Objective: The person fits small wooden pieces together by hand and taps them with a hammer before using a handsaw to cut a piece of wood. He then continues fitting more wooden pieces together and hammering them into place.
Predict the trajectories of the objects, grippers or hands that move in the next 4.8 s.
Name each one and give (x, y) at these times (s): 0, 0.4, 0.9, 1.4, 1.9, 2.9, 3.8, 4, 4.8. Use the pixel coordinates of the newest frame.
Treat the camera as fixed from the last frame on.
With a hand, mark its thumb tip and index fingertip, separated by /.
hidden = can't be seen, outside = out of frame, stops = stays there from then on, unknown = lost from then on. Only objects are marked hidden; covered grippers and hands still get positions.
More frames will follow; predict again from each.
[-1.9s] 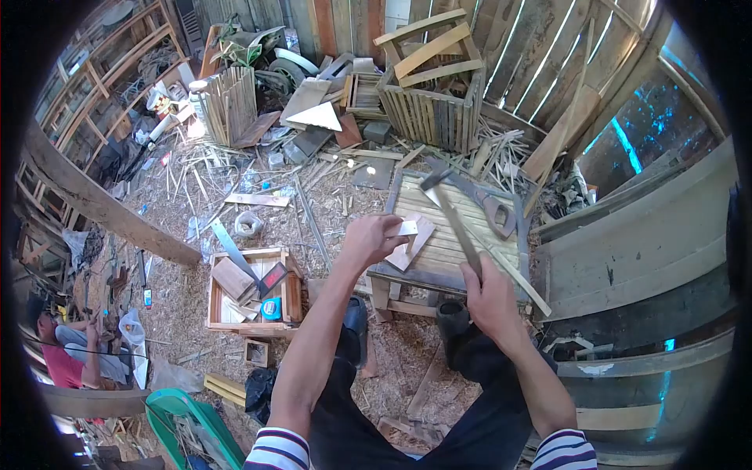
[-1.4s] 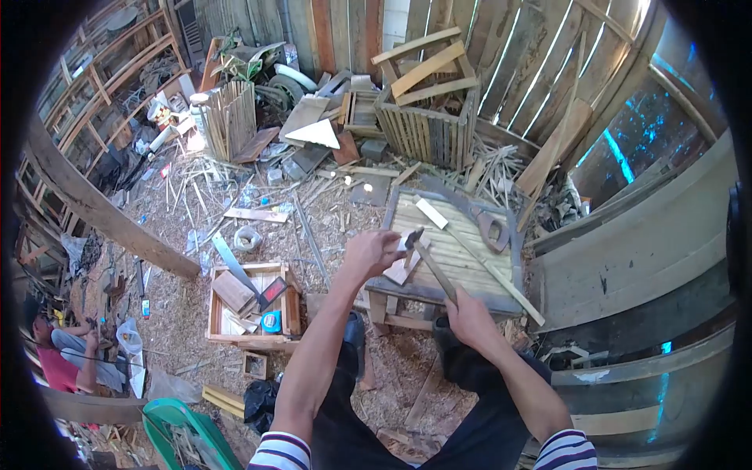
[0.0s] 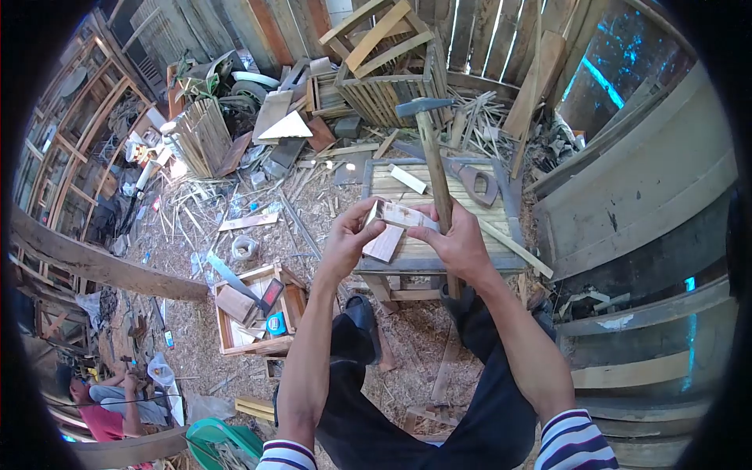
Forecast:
wooden-handled hammer: (437, 176) (440, 180) (451, 190) (457, 192) (473, 199) (447, 217) (410, 247) (412, 235) (415, 222)
L-shaped joined wooden piece: (399, 215) (401, 217) (394, 210) (400, 211) (413, 203) (398, 208) (374, 221) stops
left hand: (386, 224)/(386, 200) (387, 223)/(389, 201) (376, 208)/(396, 217) (384, 208)/(404, 216) (357, 205)/(389, 211) (401, 216)/(407, 213) (380, 244)/(374, 238) stops
right hand: (412, 230)/(435, 219) (410, 231)/(426, 218) (424, 214)/(442, 213) (427, 216)/(447, 212) (445, 210)/(463, 207) (420, 228)/(427, 226) (424, 265)/(435, 265) (421, 262)/(431, 261) (424, 249)/(437, 251)

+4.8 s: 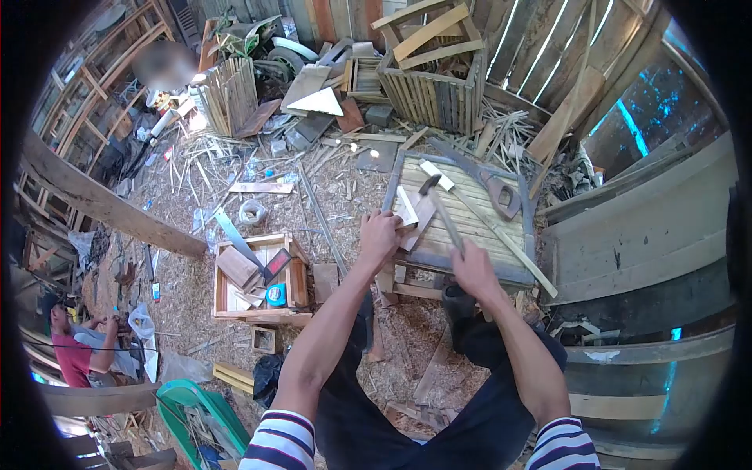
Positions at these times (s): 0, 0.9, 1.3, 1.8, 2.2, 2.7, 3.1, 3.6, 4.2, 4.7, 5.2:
wooden-handled hammer: (445, 219) (490, 207) (464, 227) (481, 225) (469, 226) (482, 227) (443, 217) (461, 206) (459, 225) (449, 238) (448, 228)
L-shaped joined wooden piece: (407, 211) (443, 236) (422, 258) (439, 246) (428, 250) (397, 225) (407, 216) (406, 212) stops
left hand: (401, 232)/(398, 226) (423, 242)/(424, 227) (409, 266)/(402, 243) (434, 244)/(419, 225) (429, 229)/(423, 223) (403, 234)/(386, 214) (412, 224)/(405, 203) stops
right hand: (450, 247)/(460, 251) (461, 252)/(474, 240) (433, 276)/(442, 258) (449, 261)/(458, 251) (434, 267)/(449, 251) (465, 239)/(469, 250) (439, 242)/(446, 246) (463, 236)/(470, 240) (469, 257)/(475, 256) (463, 268)/(471, 266) (462, 261)/(470, 261)

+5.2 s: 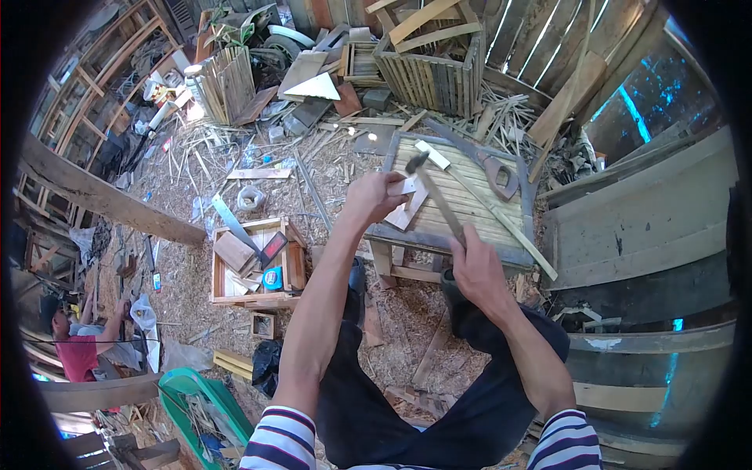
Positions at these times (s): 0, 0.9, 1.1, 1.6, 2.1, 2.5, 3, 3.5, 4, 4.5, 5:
wooden-handled hammer: (441, 204) (446, 199) (452, 198) (466, 186) (480, 181) (500, 190) (526, 199) (516, 182) (499, 190) (488, 180) (438, 174)
L-shaped joined wooden piece: (404, 188) (406, 184) (408, 183) (408, 184) (400, 184) (408, 186) (400, 182) (374, 173) (366, 158) (373, 157) (391, 186)
long thin wooden strip: (502, 216) (502, 216) (502, 216) (502, 216) (502, 216) (502, 216) (491, 214) (450, 164) (436, 195) (441, 194) (452, 198)
left hand: (407, 201)/(399, 182) (410, 197)/(403, 179) (410, 195)/(404, 177) (411, 195)/(406, 177) (403, 191)/(393, 173) (387, 181)/(392, 183) (387, 181)/(389, 185) (367, 169)/(372, 172) (355, 162)/(359, 161) (364, 160)/(366, 165) (386, 162)/(387, 165)
right hand: (455, 239)/(465, 239) (457, 235)/(465, 232) (464, 230)/(472, 229) (467, 226)/(474, 225) (472, 207)/(484, 214) (500, 221)/(514, 211) (510, 220)/(514, 217) (500, 204)/(507, 199) (495, 224)/(499, 215) (483, 211)/(490, 200) (446, 203)/(457, 185)

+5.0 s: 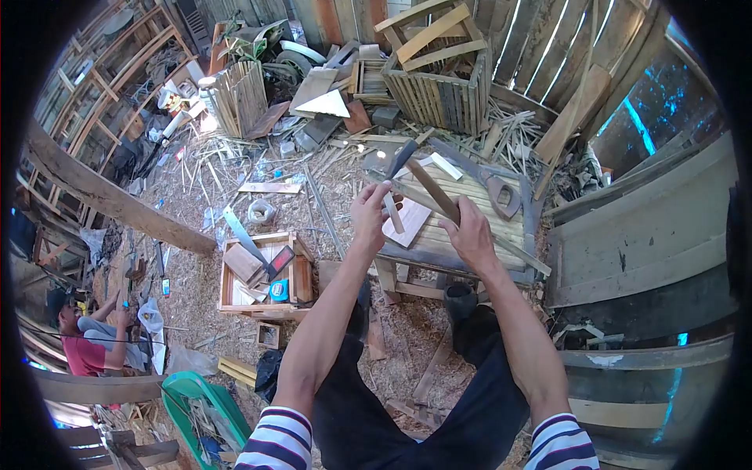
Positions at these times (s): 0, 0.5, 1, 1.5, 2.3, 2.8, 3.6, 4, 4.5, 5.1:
wooden-handled hammer: (437, 195) (428, 203) (457, 183) (438, 193) (467, 208) (463, 208) (483, 198) stops
L-shaped joined wooden piece: (392, 206) (400, 198) (403, 199) (423, 192) (396, 184) (372, 173) (362, 173) stops
long thin wooden strip: (452, 217) (445, 221) (447, 215) (438, 241) (418, 219) (419, 220) (434, 209) stops
left hand: (387, 183)/(389, 185) (385, 184)/(387, 183) (382, 183)/(390, 178) (397, 182)/(405, 183) (391, 181)/(394, 182) (358, 170)/(363, 173) (346, 172)/(350, 173) stops
right hand: (445, 223)/(455, 206) (443, 218)/(442, 198) (455, 210)/(461, 202) (444, 231)/(443, 214) (449, 232)/(461, 223) (453, 248)/(469, 228) (465, 230)/(476, 214) stops

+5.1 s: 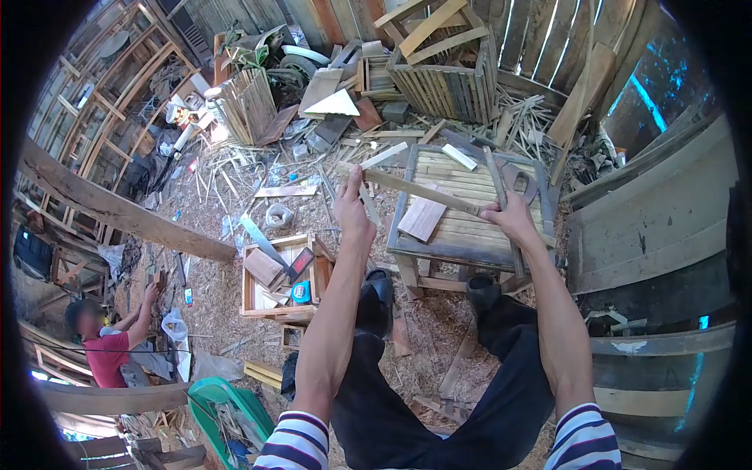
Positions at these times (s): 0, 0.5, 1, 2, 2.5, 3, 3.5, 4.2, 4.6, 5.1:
wooden-handled hammer: (498, 189) (499, 188) (499, 188) (500, 186) (503, 186) (492, 185) (478, 184) (504, 189) (518, 206) (489, 195)
L-shaped joined wooden piece: (371, 167) (373, 165) (372, 163) (373, 160) (375, 160) (380, 160) (364, 164) (381, 186) (421, 197) (453, 197)
long thin wooden strip: (442, 199) (445, 199) (445, 199) (447, 199) (447, 198) (450, 199) (447, 196) (497, 209) (512, 221) (510, 227)
left hand: (355, 170)/(361, 169) (355, 169)/(360, 169) (354, 169)/(358, 168) (354, 168)/(360, 168) (356, 168)/(361, 168) (363, 168)/(367, 172) (346, 168)/(351, 168) (371, 179)/(373, 180) (414, 191)/(410, 191) (447, 195)/(444, 200)
right hand: (484, 214)/(495, 205) (484, 216)/(498, 206) (484, 215)/(497, 203) (486, 216)/(498, 202) (486, 212)/(500, 206) (481, 220)/(495, 202) (480, 216)/(490, 201) (508, 216)/(515, 196) (523, 230)/(528, 218) (468, 213)/(482, 208)

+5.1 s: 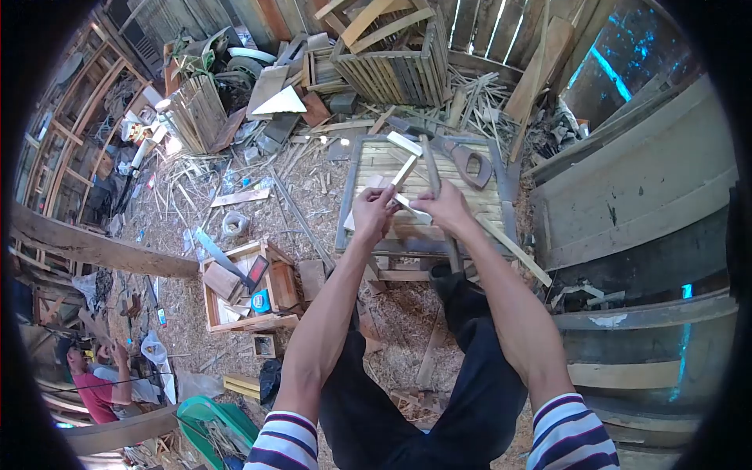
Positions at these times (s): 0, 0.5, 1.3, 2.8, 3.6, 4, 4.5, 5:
wooden-handled hammer: (435, 182) (438, 190) (465, 221) stops
L-shaped joined wooden piece: (398, 188) (419, 196) stops
short pale wooden slat: hidden hidden hidden hidden (228, 295) (230, 305) (226, 312) (244, 253)
short pale wooden slat: hidden hidden hidden hidden (236, 298) (232, 300) (232, 278) (252, 247)
left hand: (391, 186)/(390, 192) (413, 202)/(409, 195) (405, 209)/(402, 195) (238, 307)/(220, 295) (237, 296)/(234, 293) (234, 296)/(233, 293) (218, 307)/(224, 307) (233, 245)/(240, 232)
right hand: (414, 204)/(430, 197) (422, 206)/(438, 201) (457, 211)/(471, 207) (238, 284)/(223, 278) (238, 293)/(235, 289) (235, 294)/(234, 287) (247, 280)/(244, 280) (272, 272)/(268, 250)

